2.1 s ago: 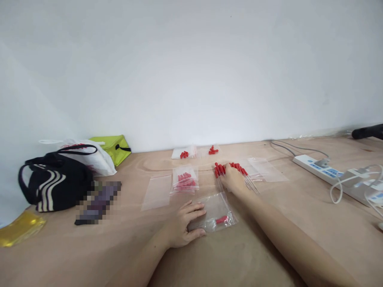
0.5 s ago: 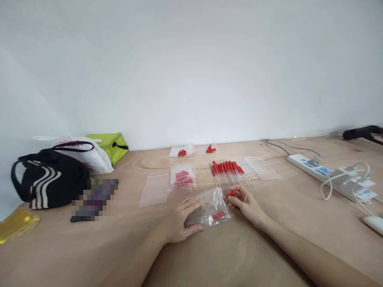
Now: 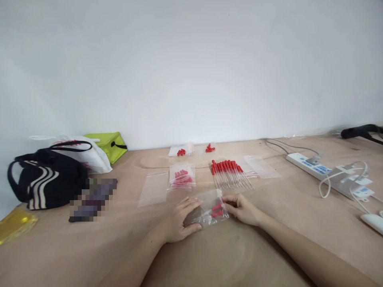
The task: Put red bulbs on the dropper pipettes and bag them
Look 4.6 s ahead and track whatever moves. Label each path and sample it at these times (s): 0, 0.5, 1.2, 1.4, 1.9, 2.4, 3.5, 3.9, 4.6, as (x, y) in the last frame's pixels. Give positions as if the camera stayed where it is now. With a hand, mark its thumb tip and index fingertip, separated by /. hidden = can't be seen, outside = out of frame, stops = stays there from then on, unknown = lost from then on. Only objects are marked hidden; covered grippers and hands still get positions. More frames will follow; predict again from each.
red-bulb dropper pipette: hidden hidden hidden (231, 180) (229, 191) (214, 205) hidden hidden hidden
red-bulb dropper pipette: hidden hidden hidden hidden hidden hidden hidden (221, 171) (226, 189)
right hand: (220, 206)/(217, 207) (228, 184)/(226, 185) (226, 173)/(224, 167) (229, 181)/(234, 163) (230, 186)/(230, 184) (217, 202)/(217, 203) (214, 170)/(216, 166) (218, 169)/(218, 166) (229, 185)/(228, 182)

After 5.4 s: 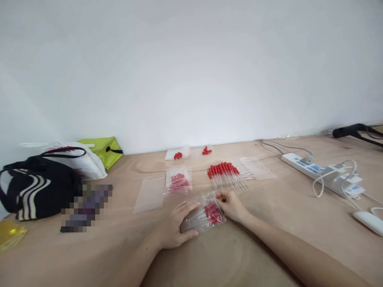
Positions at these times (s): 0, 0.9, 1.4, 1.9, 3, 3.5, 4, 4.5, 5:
clear zip bag: (203, 213) (204, 214) (205, 213) (205, 212) (204, 212) (205, 214) (212, 199) (207, 171) (193, 176)
red-bulb dropper pipette: hidden (212, 175) (232, 188) (223, 190) (205, 207) hidden hidden hidden hidden
left hand: (196, 234)/(200, 204) (197, 237)/(203, 214) (196, 236)/(202, 213) (197, 235)/(203, 211) (196, 234)/(200, 206) (196, 236)/(201, 207) (185, 206)/(185, 194) (184, 206)/(176, 188) (165, 196)/(158, 189)
right hand: (212, 199)/(214, 203) (215, 176)/(213, 173) (229, 184)/(236, 171) (223, 188)/(227, 180) (215, 200)/(214, 192) (213, 201)/(219, 204) (224, 186)/(225, 192) (216, 171)/(217, 175) (196, 182)/(197, 185)

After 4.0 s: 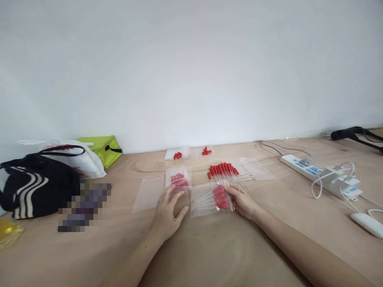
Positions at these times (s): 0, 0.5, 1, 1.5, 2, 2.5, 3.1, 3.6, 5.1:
clear zip bag: (212, 199) (206, 171) (192, 176) (197, 175) stops
clear zip bag: (148, 194) (148, 194) (147, 191) (147, 184) (197, 210) (202, 209) (204, 210) (204, 209) (206, 208)
red-bulb dropper pipette: hidden hidden hidden hidden (215, 185) (217, 191) (224, 195) (237, 186) (216, 203)
left hand: (185, 206)/(184, 194) (183, 205)/(176, 187) (164, 196)/(157, 188) (143, 192)/(146, 194) (193, 227)/(202, 216) (195, 229)/(202, 214) (194, 223)/(203, 214) (193, 223)/(201, 214) (194, 223)/(200, 212)
right hand: (223, 186)/(224, 192) (216, 171)/(216, 176) (196, 182)/(197, 185) (212, 200)/(214, 204) (211, 188)/(214, 187) (222, 197)/(225, 201) (225, 193)/(223, 185) (235, 182)/(243, 172) (219, 205)/(221, 204)

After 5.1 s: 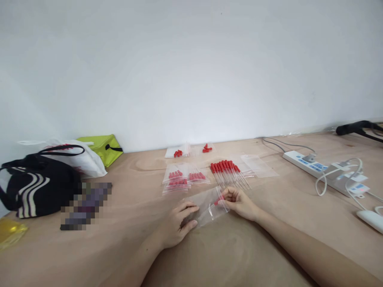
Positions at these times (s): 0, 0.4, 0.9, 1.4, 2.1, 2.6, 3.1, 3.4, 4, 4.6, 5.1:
red-bulb dropper pipette: (215, 203) (210, 209) stops
red-bulb dropper pipette: hidden hidden (229, 172) (227, 170) (234, 184) (220, 197) (212, 206) stops
red-bulb dropper pipette: hidden hidden hidden hidden hidden hidden hidden hidden hidden (240, 184) (219, 196)
left hand: (195, 221)/(201, 210) (195, 223)/(201, 212) (196, 224)/(203, 212) (196, 223)/(202, 211) (197, 224)/(203, 210) (197, 223)/(202, 204) (196, 223)/(201, 206) (196, 223)/(201, 208) (197, 224)/(202, 209) (196, 223)/(201, 209) (196, 223)/(201, 201)
right hand: (219, 203)/(222, 202) (228, 188)/(227, 192) (226, 173)/(225, 172) (225, 173)/(226, 163) (234, 181)/(238, 176) (220, 198)/(223, 198) (218, 200)/(221, 206) (228, 180)/(229, 183) (228, 174)/(226, 176) (234, 183)/(245, 171) (223, 195)/(223, 192)

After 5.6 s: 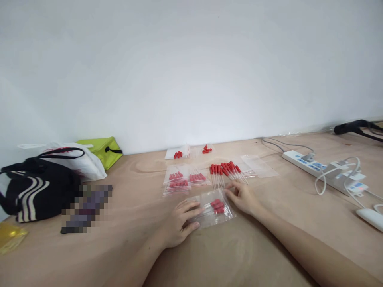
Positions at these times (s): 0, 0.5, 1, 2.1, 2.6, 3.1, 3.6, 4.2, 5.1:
red-bulb dropper pipette: hidden (237, 170) (240, 182) (210, 204) hidden hidden hidden hidden hidden
red-bulb dropper pipette: hidden hidden hidden hidden hidden (237, 177) (238, 187) (232, 195) hidden
right hand: (227, 189)/(227, 192) (233, 171)/(234, 164) (238, 179)/(246, 171) (226, 192)/(225, 196) (229, 175)/(231, 176) (234, 174)/(235, 177) (232, 189)/(241, 173) (234, 193)/(235, 188) (226, 194)/(223, 194)

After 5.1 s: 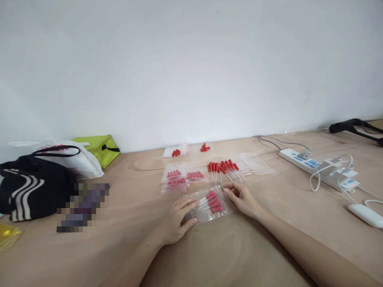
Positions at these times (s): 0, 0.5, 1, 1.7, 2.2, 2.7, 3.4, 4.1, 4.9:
clear zip bag: (208, 205) (212, 201) (215, 168) (200, 172) stops
clear zip bag: (257, 163) (257, 163) (257, 163) (258, 162) (250, 158) (209, 220) (211, 217) (208, 212) (208, 209)
red-bulb dropper pipette: hidden hidden hidden hidden hidden hidden (219, 172) (236, 181) (224, 198)
left hand: (195, 220)/(202, 202) (194, 217)/(197, 196) (195, 218)/(196, 194) (194, 218)/(197, 198) (194, 218)/(198, 200) (188, 209)/(180, 182) (196, 220)/(200, 211) (196, 227)/(200, 210) (198, 230)/(201, 207)
right hand: (224, 192)/(220, 192) (222, 192)/(225, 196) (219, 164)/(223, 170) (236, 169)/(238, 168) (257, 163)/(256, 165) (212, 201)/(205, 202) (215, 173)/(218, 170) (230, 181)/(241, 165) (228, 200)/(232, 195)

